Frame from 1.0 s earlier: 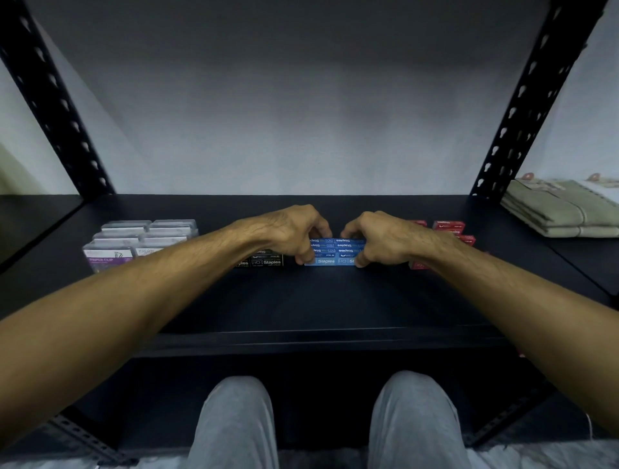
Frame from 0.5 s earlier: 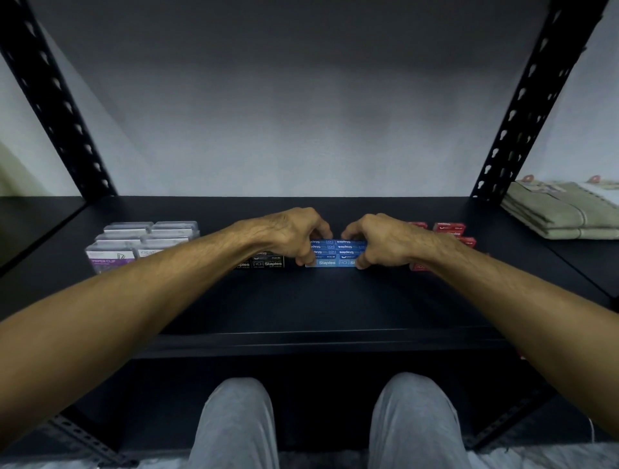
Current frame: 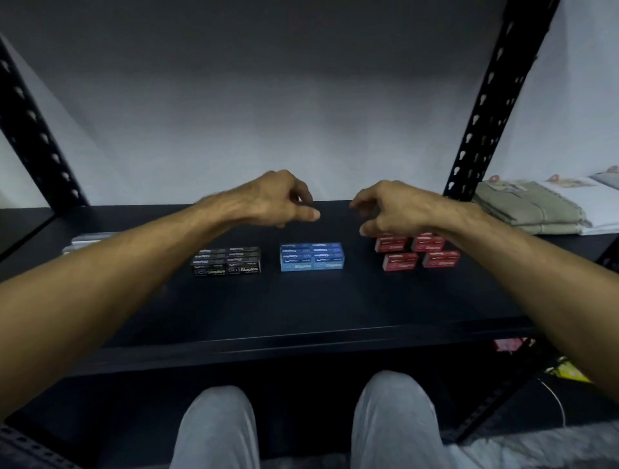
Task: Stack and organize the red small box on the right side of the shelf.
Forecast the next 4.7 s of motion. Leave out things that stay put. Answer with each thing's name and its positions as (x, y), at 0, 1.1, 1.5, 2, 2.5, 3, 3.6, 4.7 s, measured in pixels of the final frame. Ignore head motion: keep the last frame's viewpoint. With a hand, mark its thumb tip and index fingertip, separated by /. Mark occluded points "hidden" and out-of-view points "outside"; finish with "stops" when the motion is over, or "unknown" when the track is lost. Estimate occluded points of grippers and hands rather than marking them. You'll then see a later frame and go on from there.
small red staple box: (441, 259) (421, 260) (419, 259) (417, 258) (419, 259) (419, 259) (419, 259) (412, 259)
left hand: (321, 213)/(312, 202) (394, 261)/(394, 253) (395, 261)/(394, 252) (401, 260)/(394, 249) (393, 232)/(388, 232) (388, 238)/(388, 240) (380, 242)/(382, 244) (394, 262)/(396, 247)
right hand: (359, 232)/(350, 204) (426, 257)/(417, 251) (423, 256)/(413, 248) (422, 257)/(414, 244) (441, 225)/(434, 226) (433, 232)/(426, 237) (422, 239)/(416, 245) (416, 265)/(402, 246)

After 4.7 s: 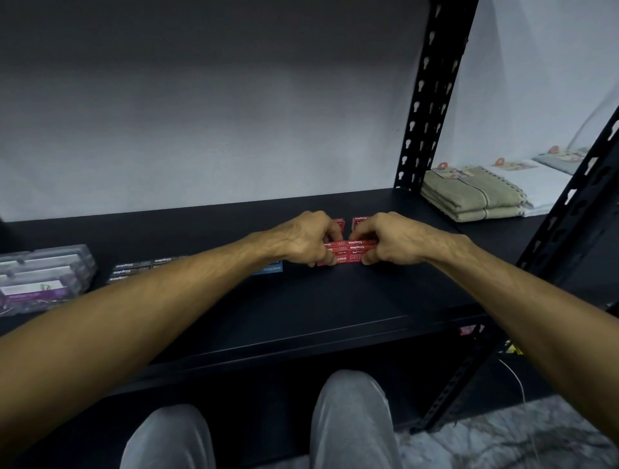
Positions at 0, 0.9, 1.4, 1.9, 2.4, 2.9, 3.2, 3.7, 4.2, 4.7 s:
small red staple box: (337, 224) (337, 224) (337, 224) (337, 224) (328, 228) (331, 236) stops
small red staple box: (361, 222) (361, 222) (361, 222) (361, 222) (361, 225) (358, 235) stops
left hand: (337, 260)/(340, 244) (339, 262)/(343, 245) (347, 255)/(341, 235) (333, 216)/(332, 210) (328, 221)/(329, 224) (326, 232)/(330, 237) (329, 235)/(334, 239) (342, 239)/(337, 236) (333, 257)/(334, 240) (332, 257)/(333, 241)
right hand: (359, 262)/(347, 242) (359, 260)/(346, 242) (360, 262)/(350, 232) (371, 206)/(366, 199) (363, 215)/(354, 221) (356, 227)/(349, 236) (356, 231)/(348, 239) (352, 250)/(348, 233) (360, 261)/(345, 239) (359, 259)/(344, 237)

